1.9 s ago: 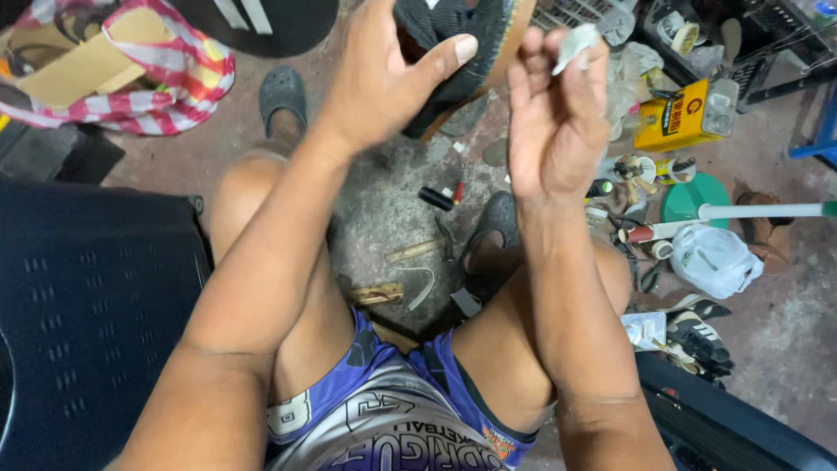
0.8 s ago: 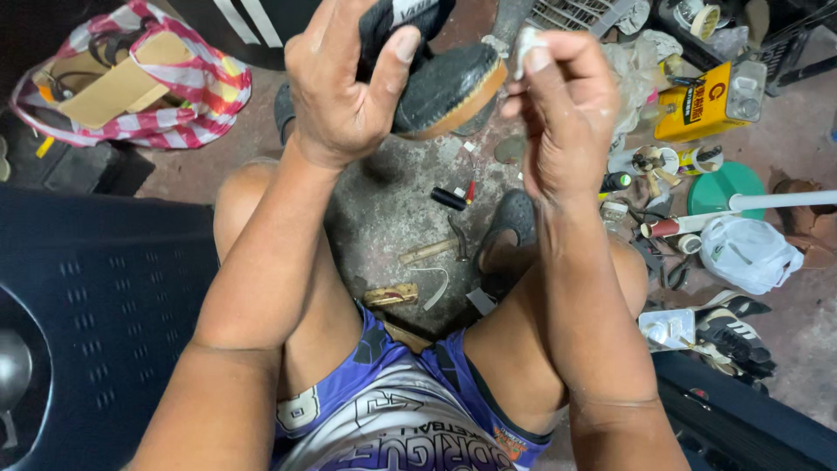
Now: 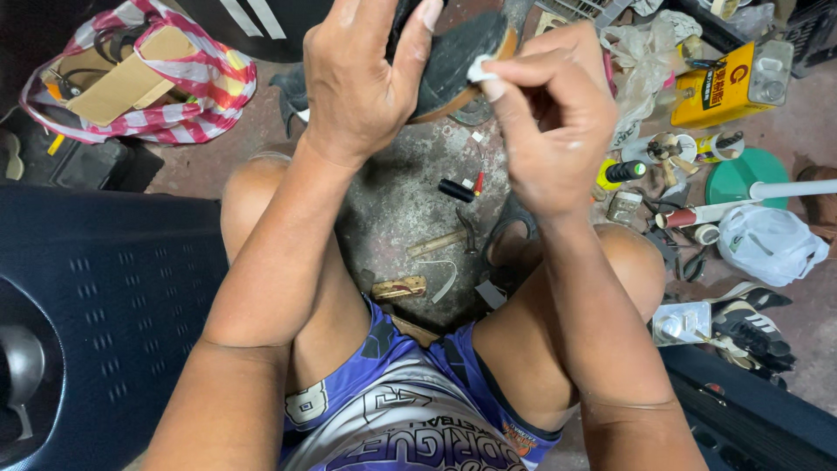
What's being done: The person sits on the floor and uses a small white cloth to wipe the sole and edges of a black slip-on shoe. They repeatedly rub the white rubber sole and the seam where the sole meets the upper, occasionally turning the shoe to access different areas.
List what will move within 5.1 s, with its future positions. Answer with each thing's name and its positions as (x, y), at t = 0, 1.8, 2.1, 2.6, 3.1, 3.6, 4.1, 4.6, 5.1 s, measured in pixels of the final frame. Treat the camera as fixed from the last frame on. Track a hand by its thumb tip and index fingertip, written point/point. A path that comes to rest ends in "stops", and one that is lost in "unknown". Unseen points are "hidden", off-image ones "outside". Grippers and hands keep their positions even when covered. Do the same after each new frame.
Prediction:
black Vans shoe with white stripe and tan sole: (445, 63) (449, 62) (460, 90) (503, 85) (467, 100) (438, 105) (455, 131) (457, 124) (446, 115)
small white cloth wad: (480, 69) (547, 44) (522, 47) (531, 35) (545, 18) (437, 138) (497, 93) (494, 89) (447, 154)
left hand: (422, 17)/outside (419, 22)/(399, 41) (430, 1)/(420, 21) (508, 99)/(516, 75) (460, 78)/(488, 65) (433, 42)/(458, 40) (448, 73)/(476, 78) (443, 63)/(468, 67) (443, 64)/(460, 66)
right hand: (488, 82)/(493, 74) (555, 45)/(551, 45) (521, 58)/(514, 38) (548, 50)/(541, 33) (556, 33)/(561, 32) (456, 121)/(455, 117) (505, 111)/(505, 111) (504, 107)/(500, 99) (458, 149)/(462, 149)

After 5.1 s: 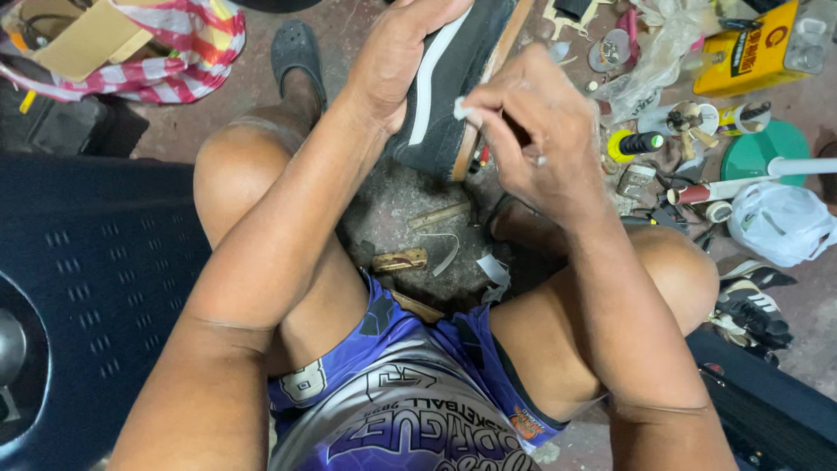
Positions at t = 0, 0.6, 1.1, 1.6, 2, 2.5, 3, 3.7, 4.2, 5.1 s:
black Vans shoe with white stripe and tan sole: (460, 63) (471, 77) (484, 86) (490, 85) (492, 84) (514, 67) (524, 51) (526, 57) (502, 53) (538, 22)
small white cloth wad: (463, 110) (510, 38) (568, 13) (556, 45) (554, 57) (665, 11) outside outside outside outside
left hand: outside/(480, 1) (467, 20)/(505, 16) (484, 63)/(515, 58) (475, 92)/(503, 84) (475, 91)/(498, 84) (471, 66)/(511, 67) outside (513, 39)/(537, 44) (482, 59)/(501, 61) outside
right hand: (476, 105)/(481, 104) (519, 42)/(532, 31) (575, 16)/(584, 12) (582, 41)/(588, 47) (583, 50)/(581, 54) (683, 7)/(674, 0) outside outside outside outside

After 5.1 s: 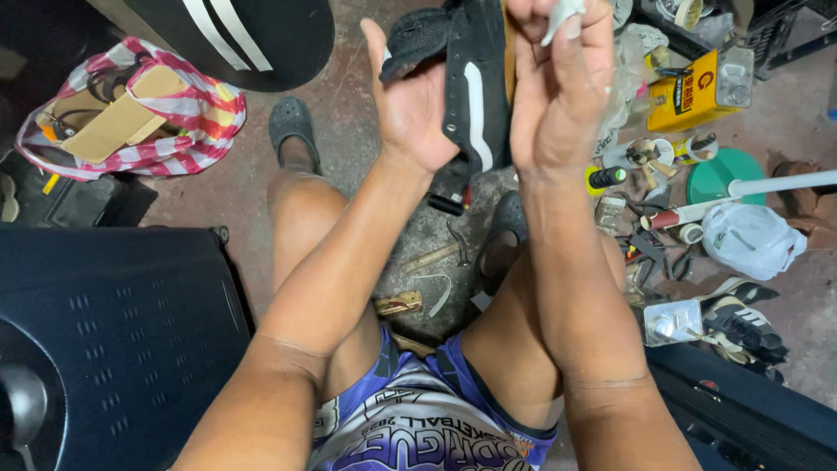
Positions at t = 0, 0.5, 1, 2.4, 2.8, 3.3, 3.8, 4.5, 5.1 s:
black Vans shoe with white stripe and tan sole: (473, 72) (456, 68) (457, 91) (444, 83) (450, 80) (426, 75) (407, 101) (432, 79) (430, 86)
small white cloth wad: (564, 17) (547, 17) (540, 25) (498, 60) (534, 40) (535, 41) (507, 66) (526, 41) (519, 33)
left hand: (354, 19)/(464, 9) (304, 27)/(430, 21) (314, 38)/(438, 61) (310, 34)/(423, 46) (334, 63)/(431, 65) (402, 158)/(438, 82) (468, 220)/(460, 100) (326, 70)/(398, 48) (311, 52)/(406, 59)
right hand: (583, 22)/(575, 5) (546, 24)/(557, 18) (549, 28)/(550, 30) (509, 61)/(510, 57) (539, 45)/(546, 48) (546, 41)/(550, 53) (518, 66)/(524, 64) (534, 37)/(541, 50) (525, 40)/(531, 44)

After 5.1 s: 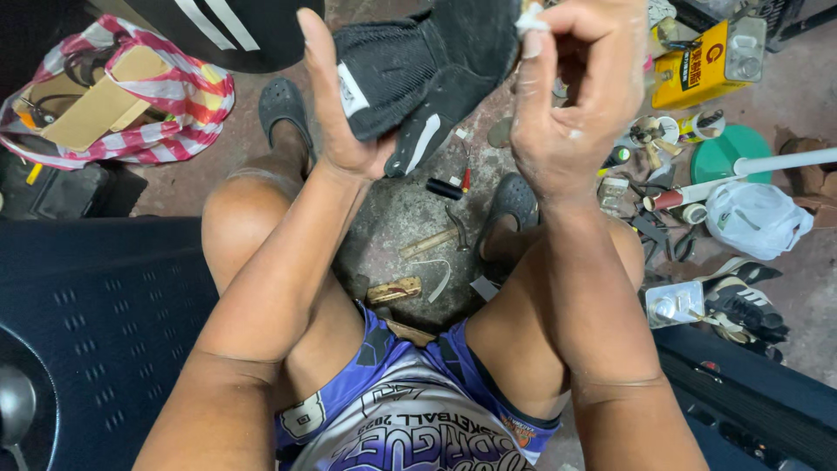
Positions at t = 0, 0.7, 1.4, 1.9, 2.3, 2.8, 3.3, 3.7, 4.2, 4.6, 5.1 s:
black Vans shoe with white stripe and tan sole: (432, 76) (442, 93) (422, 82) (410, 77) (419, 83) (440, 97) (452, 106) (445, 114) (439, 105) (409, 81) (416, 162)
small white cloth wad: (530, 20) (586, 34) (545, 88) (520, 107) (512, 87) (527, 66) (529, 70) (495, 85) (539, 42) (634, 126) (697, 182)
left hand: (303, 40)/(407, 47) (371, 158)/(446, 87) (388, 201)/(422, 93) (394, 192)/(410, 82) (417, 197)/(438, 97) (376, 65)/(429, 73) (347, 45)/(425, 58) (337, 26)/(441, 27) (343, 54)/(441, 28) (343, 67)/(378, 25) (357, 127)/(415, 148)
right hand: (536, 28)/(543, 32) (604, 38)/(589, 41) (544, 88)/(562, 81) (521, 100)/(536, 95) (519, 85)/(532, 85) (536, 67)/(549, 76) (537, 75)/(555, 78) (502, 95)/(516, 90) (544, 36)/(556, 49) (637, 6)/(653, 2) (683, 200)/(691, 196)

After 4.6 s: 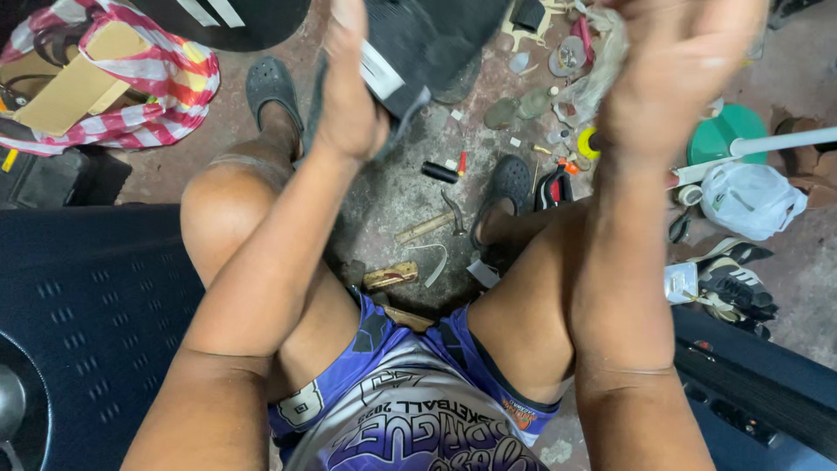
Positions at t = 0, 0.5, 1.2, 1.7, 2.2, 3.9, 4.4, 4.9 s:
black Vans shoe with white stripe and tan sole: (418, 46) (417, 143) (451, 176) (467, 181) stops
small white cloth wad: (644, 107) (701, 168) (556, 210) (543, 212) (540, 174) hidden (526, 197) (527, 201)
small translucent bottle: (535, 102) (535, 102) hidden hidden (522, 155) (484, 170) hidden hidden
left hand: (342, 37)/outside (353, 107)/(413, 130) (414, 168)/(411, 191) (487, 180)/(473, 173) (493, 195)/(486, 174) (455, 210)/(447, 198) unknown
right hand: outside (686, 186)/(694, 183) (557, 209)/(562, 206) (546, 209)/(547, 206) (544, 174)/(545, 175) unknown

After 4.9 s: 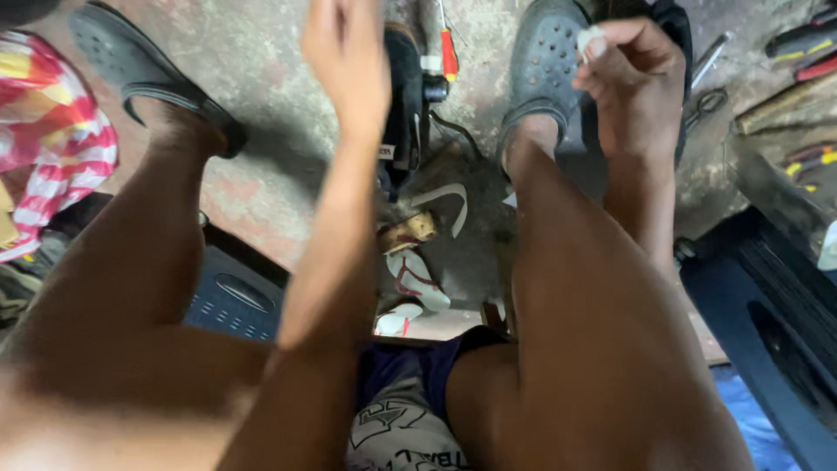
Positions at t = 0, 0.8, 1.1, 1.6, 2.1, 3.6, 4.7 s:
black Vans shoe with white stripe and tan sole: (402, 107) (384, 73) (355, 88) outside hidden hidden hidden
small white cloth wad: (588, 39) (599, 146) (619, 184) hidden outside hidden hidden
left hand: outside (373, 105)/(378, 89) (339, 88)/(350, 71) (255, 270)/(311, 255) outside outside outside
right hand: (593, 23)/(592, 20) (599, 135)/(602, 131) (624, 171)/(628, 173) unknown

